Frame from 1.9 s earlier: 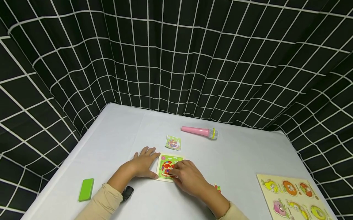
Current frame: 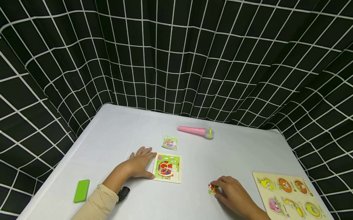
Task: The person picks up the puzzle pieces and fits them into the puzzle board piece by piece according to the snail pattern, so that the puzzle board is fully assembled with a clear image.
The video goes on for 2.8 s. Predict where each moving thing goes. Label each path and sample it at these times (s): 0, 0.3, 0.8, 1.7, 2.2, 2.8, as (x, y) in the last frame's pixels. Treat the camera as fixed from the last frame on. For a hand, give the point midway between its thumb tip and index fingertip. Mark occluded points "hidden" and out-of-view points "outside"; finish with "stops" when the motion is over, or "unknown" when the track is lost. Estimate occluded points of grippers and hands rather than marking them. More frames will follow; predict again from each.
red and green snail puzzle piece: (212, 189) (210, 187) (192, 179) (175, 175) (174, 175) (176, 179)
right hand: (216, 191) (214, 188) (197, 180) (178, 177) (179, 179) (197, 141)

